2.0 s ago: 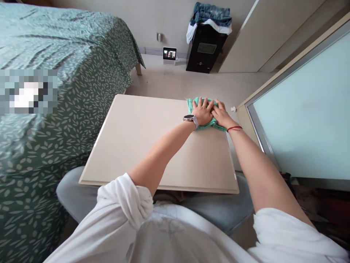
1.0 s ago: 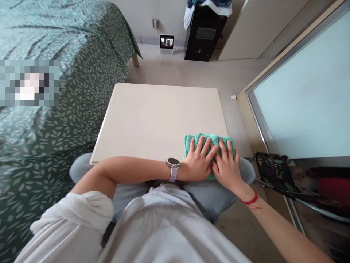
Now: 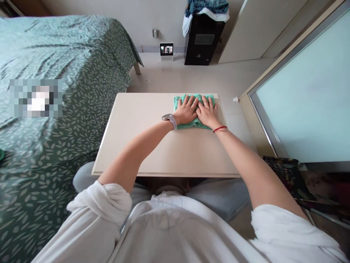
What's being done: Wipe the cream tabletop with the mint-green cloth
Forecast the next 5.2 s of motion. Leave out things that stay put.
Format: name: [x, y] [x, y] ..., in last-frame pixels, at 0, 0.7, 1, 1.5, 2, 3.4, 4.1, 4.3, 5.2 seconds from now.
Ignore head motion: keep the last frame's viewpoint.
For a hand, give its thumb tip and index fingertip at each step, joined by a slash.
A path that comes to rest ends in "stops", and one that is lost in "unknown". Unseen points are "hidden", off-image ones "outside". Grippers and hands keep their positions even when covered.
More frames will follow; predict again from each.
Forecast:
mint-green cloth: [195, 112] [176, 147] [171, 112] [171, 104] [167, 146] [155, 120] [147, 127] [146, 109] [142, 141]
left hand: [194, 113]/[196, 98] [177, 153]/[182, 134] [172, 116]/[175, 100] [171, 106]/[173, 92] [167, 152]/[171, 134] [156, 125]/[158, 109] [149, 133]/[152, 115] [149, 109]/[151, 98] [142, 152]/[148, 129]
right hand: [197, 109]/[194, 101] [178, 148]/[178, 134] [172, 112]/[172, 101] [173, 102]/[173, 94] [169, 147]/[168, 134] [157, 121]/[156, 110] [143, 132]/[148, 115] [145, 112]/[147, 99] [138, 148]/[144, 129]

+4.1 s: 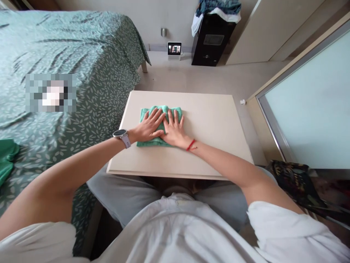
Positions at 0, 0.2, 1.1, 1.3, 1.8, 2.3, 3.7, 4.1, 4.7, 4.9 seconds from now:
mint-green cloth: [160, 126] [159, 107] [155, 140] [153, 150] [147, 110] [147, 100] [136, 105] [139, 101] [136, 149] [145, 154]
left hand: [164, 132]/[165, 114] [164, 108]/[163, 97] [157, 152]/[162, 128] [155, 165]/[160, 138] [151, 108]/[154, 99] [148, 97]/[152, 89] [135, 102]/[139, 93] [140, 99]/[138, 88] [136, 150]/[134, 134] [153, 158]/[146, 140]
right hand: [156, 131]/[161, 114] [158, 110]/[160, 98] [151, 147]/[157, 128] [148, 160]/[155, 139] [145, 112]/[149, 99] [145, 100]/[147, 91] [134, 107]/[133, 96] [136, 102]/[136, 91] [135, 155]/[133, 136] [148, 164]/[144, 143]

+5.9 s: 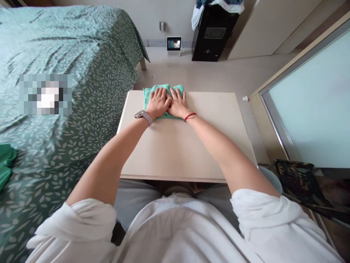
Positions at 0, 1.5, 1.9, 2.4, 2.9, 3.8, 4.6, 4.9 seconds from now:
mint-green cloth: [164, 101] [186, 102] [188, 114] [198, 162] [203, 111] [211, 145] [223, 108] [220, 104]
left hand: [169, 99]/[163, 89] [195, 96]/[187, 86] [197, 114]/[189, 100] [213, 175]/[202, 148] [214, 110]/[204, 96] [225, 151]/[214, 130] [233, 107]/[226, 94] [230, 99]/[225, 87]
right hand: [165, 105]/[164, 92] [187, 101]/[185, 89] [190, 119]/[187, 103] [201, 174]/[196, 150] [205, 115]/[202, 100] [215, 153]/[210, 131] [222, 113]/[221, 99] [223, 103]/[222, 91]

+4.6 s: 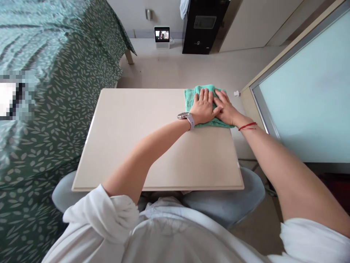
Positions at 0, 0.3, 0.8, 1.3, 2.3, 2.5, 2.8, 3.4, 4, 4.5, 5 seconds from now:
mint-green cloth: [208, 107] [206, 102] [210, 133] [195, 159] [180, 111] [174, 133] [166, 162] [159, 105] [158, 118] [153, 158] [144, 105]
left hand: [217, 106]/[211, 91] [215, 97]/[210, 84] [226, 139]/[217, 118] [209, 172]/[200, 144] [185, 116]/[181, 98] [182, 143]/[176, 120] [174, 168]/[170, 146] [165, 101]/[161, 88] [166, 120]/[157, 103] [163, 163]/[155, 139] [148, 104]/[143, 90]
right hand: [208, 112]/[207, 96] [209, 100]/[208, 88] [214, 139]/[213, 119] [199, 167]/[196, 144] [179, 118]/[180, 100] [172, 142]/[174, 121] [166, 167]/[165, 148] [157, 104]/[159, 91] [159, 122]/[158, 106] [154, 163]/[153, 141] [144, 107]/[143, 92]

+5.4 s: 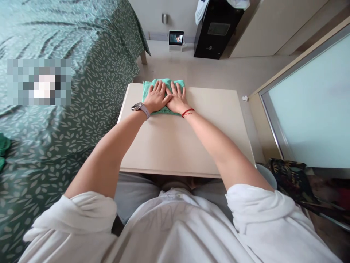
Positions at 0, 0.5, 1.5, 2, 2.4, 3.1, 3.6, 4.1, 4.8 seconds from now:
mint-green cloth: [164, 96] [156, 151] [153, 95] [147, 135] [143, 147] [143, 94] [131, 129] [135, 148] [153, 94]
left hand: [169, 96]/[163, 83] [167, 158]/[159, 134] [160, 92]/[155, 81] [155, 139]/[150, 120] [149, 152]/[146, 129] [145, 88]/[143, 78] [132, 132]/[128, 114] [148, 150]/[136, 131] [157, 88]/[156, 79]
right hand: [165, 98]/[164, 86] [159, 158]/[156, 136] [154, 96]/[154, 84] [148, 141]/[148, 121] [141, 154]/[142, 132] [140, 91]/[142, 80] [127, 134]/[125, 116] [139, 154]/[134, 135] [155, 92]/[154, 82]

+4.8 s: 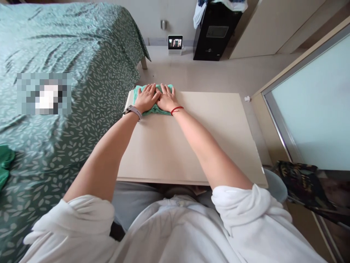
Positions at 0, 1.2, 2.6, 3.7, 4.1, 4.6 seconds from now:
mint-green cloth: [154, 99] [182, 122] [190, 143] [198, 128] [205, 152] [208, 104]
left hand: [159, 94]/[157, 85] [183, 119]/[183, 107] [194, 142]/[191, 126] [201, 128]/[198, 114] [210, 151]/[206, 134] [211, 101]/[207, 91]
right hand: [156, 98]/[156, 88] [185, 119]/[182, 110] [195, 141]/[189, 127] [202, 127]/[197, 114] [211, 150]/[203, 134] [211, 101]/[206, 92]

